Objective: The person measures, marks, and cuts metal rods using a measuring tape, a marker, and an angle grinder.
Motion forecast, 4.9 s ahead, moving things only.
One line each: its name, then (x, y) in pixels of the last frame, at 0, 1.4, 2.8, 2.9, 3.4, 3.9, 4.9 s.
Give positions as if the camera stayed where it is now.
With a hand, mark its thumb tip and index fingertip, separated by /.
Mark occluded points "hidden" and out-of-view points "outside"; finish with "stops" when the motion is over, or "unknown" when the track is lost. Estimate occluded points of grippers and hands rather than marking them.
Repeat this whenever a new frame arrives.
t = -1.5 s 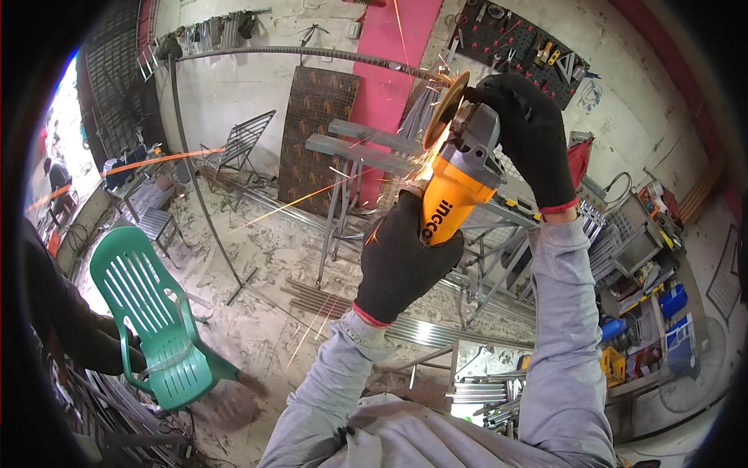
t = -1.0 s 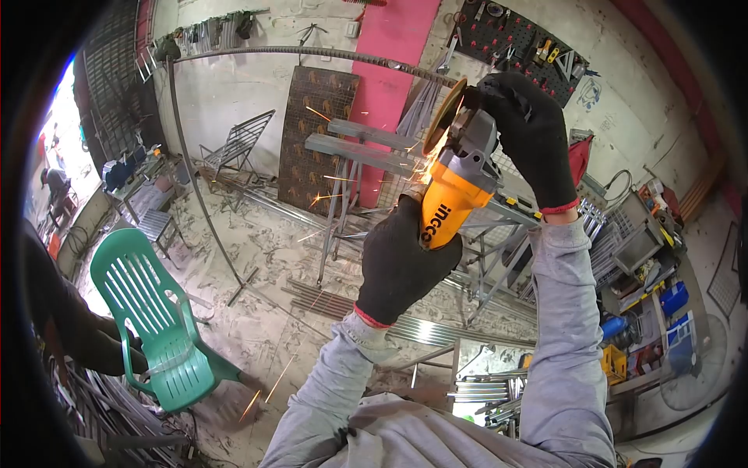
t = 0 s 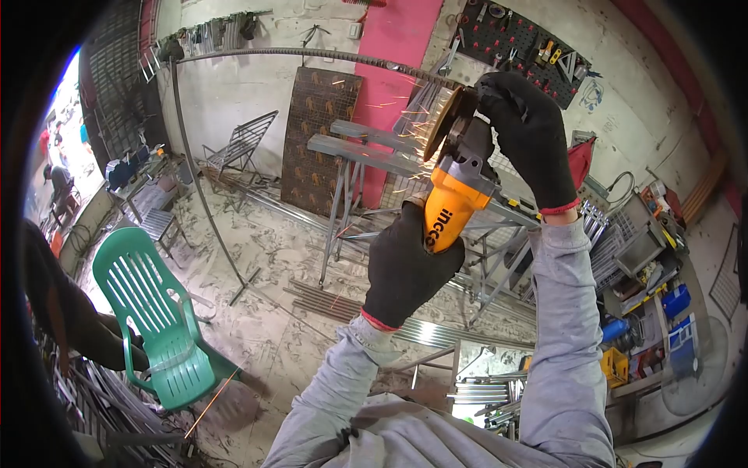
left hand: (455, 241)/(429, 214) (458, 236)/(434, 199) (454, 237)/(429, 203) (459, 235)/(431, 205) (460, 238)/(434, 197) (458, 239)/(430, 215) (461, 237)/(433, 213)

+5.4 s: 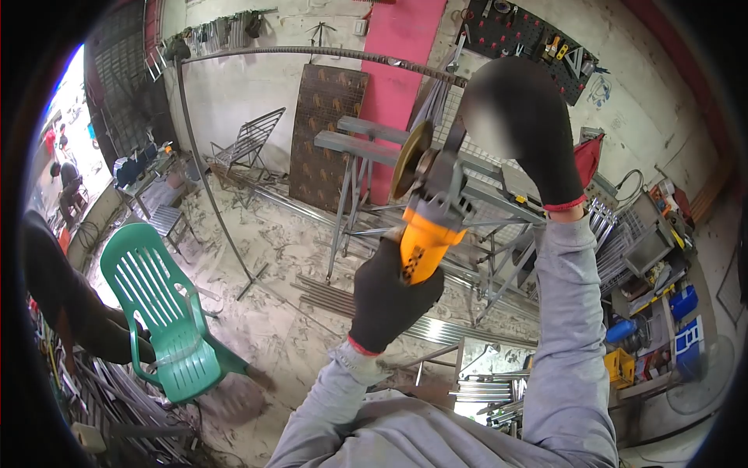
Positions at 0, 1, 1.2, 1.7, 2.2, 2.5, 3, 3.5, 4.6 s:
orange angle grinder: (430, 225) (323, 333) (317, 328) (352, 371) (450, 357) (487, 348) (506, 360) (504, 364) (515, 345)
left hand: (437, 271)/(410, 233) (336, 370)/(319, 360) (325, 376)/(328, 370) (350, 401)/(352, 376) (418, 384)/(425, 371) (465, 366)/(460, 352) (490, 374)/(486, 360) (489, 375)/(484, 363) (325, 111)/(317, 63)
right hand: (489, 93)/(486, 79) (317, 343)/(310, 336) (307, 344)/(300, 332) (341, 388)/(338, 372) (435, 372)/(435, 354) (455, 388)/(449, 381) (474, 403)/(466, 397) (481, 392)/(473, 386) (510, 195)/(506, 165)

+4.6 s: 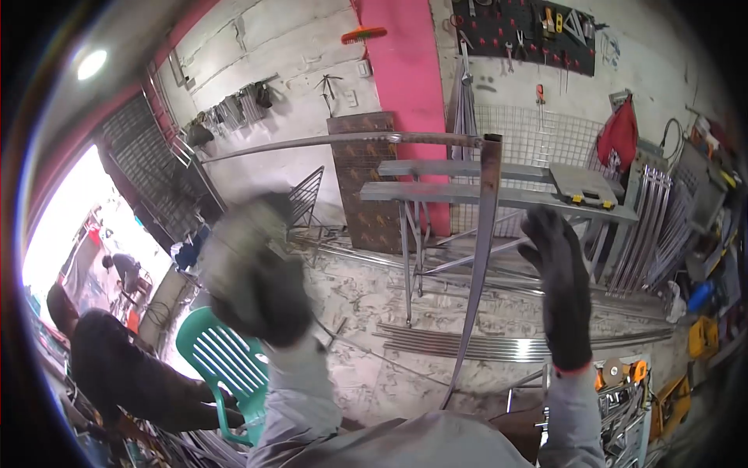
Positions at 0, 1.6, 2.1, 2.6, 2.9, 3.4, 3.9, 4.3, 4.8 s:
long curved metal rod: (333, 139) (333, 80) (406, 120) (418, 223) (402, 272) (414, 356) (627, 426) (583, 403) (527, 264)
upright square-tube metal frame: (480, 257) (464, 287) (486, 289) (468, 304) (445, 333) (489, 289) stops
left hand: (337, 252)/(304, 207) (336, 69)/(319, 83) (412, 111)/(407, 115) (430, 222)/(427, 232) (409, 247)/(412, 259) (434, 356)/(431, 368) (590, 458)/(623, 406) (556, 417)/(549, 415) (537, 275)/(531, 279)
right hand: (563, 267)/(555, 212) (483, 201)/(479, 196) (484, 197)/(479, 195) (500, 193)/(489, 192) (482, 198)/(475, 203) (479, 375)/(494, 358) (541, 418)/(549, 410) (671, 364)/(673, 347) (590, 451)/(597, 437)

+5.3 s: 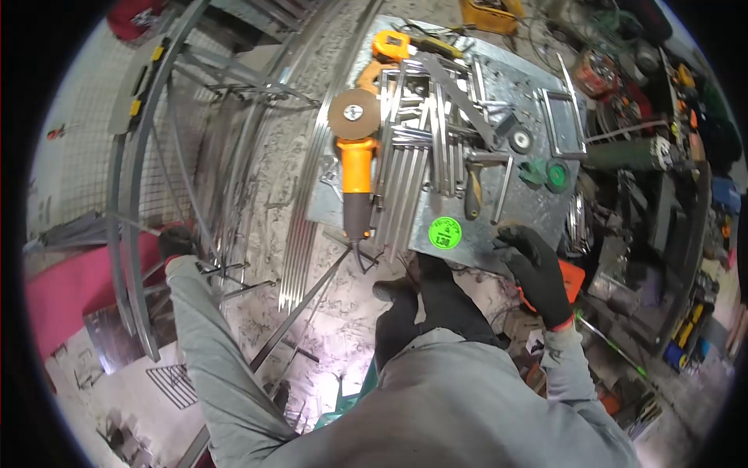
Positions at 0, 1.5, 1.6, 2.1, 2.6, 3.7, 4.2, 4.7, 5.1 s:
steel try square: hidden hidden hidden hidden hidden (545, 196) (550, 199) (493, 274) (421, 350)
white and red marker: hidden hidden hidden hidden hidden (535, 179) (499, 240) (443, 316) (393, 375)
left hand: (184, 232)/(182, 237) (517, 116)/(513, 106) (517, 110)/(510, 100) (517, 114)/(510, 106) (520, 115)/(515, 105) (546, 206)/(535, 189) (498, 130)/(494, 130) (543, 127)/(540, 111) (409, 384)/(395, 368)
right hand: (510, 254)/(507, 230) (568, 191)/(578, 170) (568, 192)/(579, 173) (561, 166)/(568, 145) (557, 142)/(564, 122) (551, 193)/(542, 187) (539, 207)/(543, 187) (558, 207)/(581, 188) (424, 348)/(412, 337)

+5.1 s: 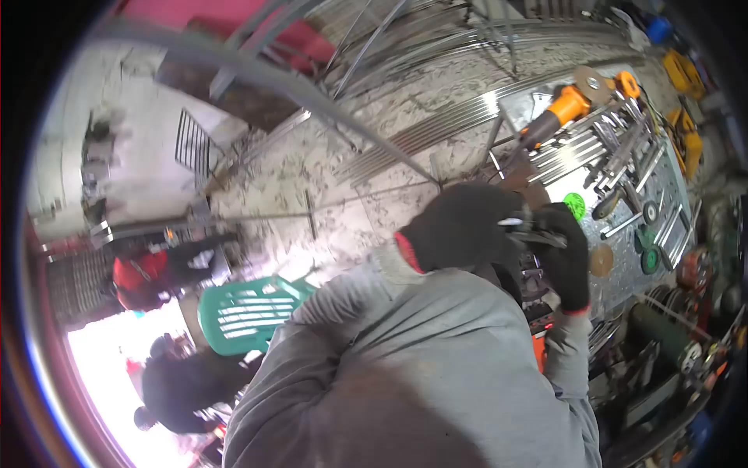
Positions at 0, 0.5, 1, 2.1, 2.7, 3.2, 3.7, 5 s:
steel try square: (532, 236) (362, 163) (356, 146) (353, 125) (351, 127) (348, 133) (342, 142) (347, 143)
white and red marker: (510, 222) (328, 181) hidden hidden (350, 215) (346, 218) (338, 185) (302, 172)
left hand: (514, 245)/(517, 219) (333, 180)/(326, 178) (322, 163)/(316, 161) (286, 203)/(285, 192) (347, 221)/(351, 210) (332, 215)/(347, 195) (350, 174)/(345, 160) (307, 155)/(305, 138)
right hand: (532, 240)/(541, 216) (390, 153)/(390, 129) (386, 139)/(389, 120) (389, 125)/(388, 120) (385, 124)/(387, 123) (377, 126)/(380, 117) (368, 134)/(370, 122) (367, 137)/(369, 124)

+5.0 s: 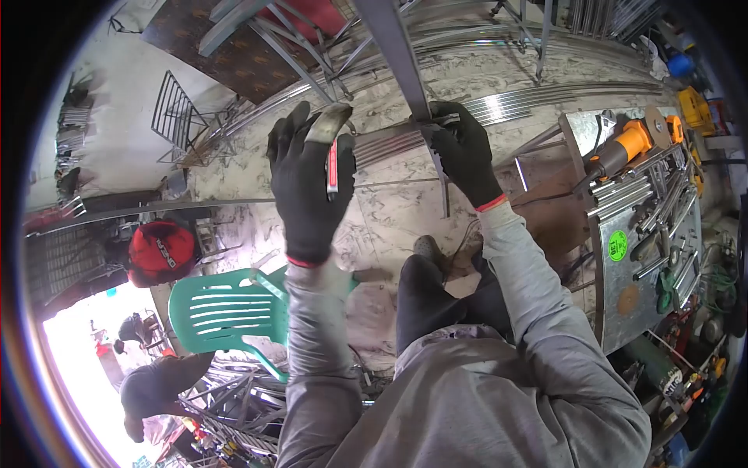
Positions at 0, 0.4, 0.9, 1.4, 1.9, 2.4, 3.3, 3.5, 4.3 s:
upright square-tube metal frame: (409, 82) (409, 82) (409, 82) (409, 82) (409, 82) (409, 82) (414, 97) (441, 73) (432, 76)
steel try square: (392, 130) (421, 152) (419, 154) (421, 159) (428, 150) (410, 141) (425, 187) (439, 158) (437, 146)
white and red marker: (333, 166) (398, 206) (420, 219) (420, 224) (453, 219) (474, 185) (416, 210) (335, 248) hidden
left hand: (345, 140)/(347, 113) (427, 200)/(422, 205) (441, 193)/(424, 179) (441, 199)/(430, 187) (451, 189)/(446, 158) (470, 161)/(462, 143) (417, 182)/(421, 157) (351, 235)/(337, 221) (356, 262)/(345, 252)
right hand: (424, 128)/(425, 110) (428, 119)/(415, 110) (411, 118)/(392, 117) (411, 115)/(404, 121) (410, 119)/(395, 118) (418, 120)/(406, 122) (415, 126)/(408, 130) (430, 117)/(422, 125) (423, 113)/(414, 121)

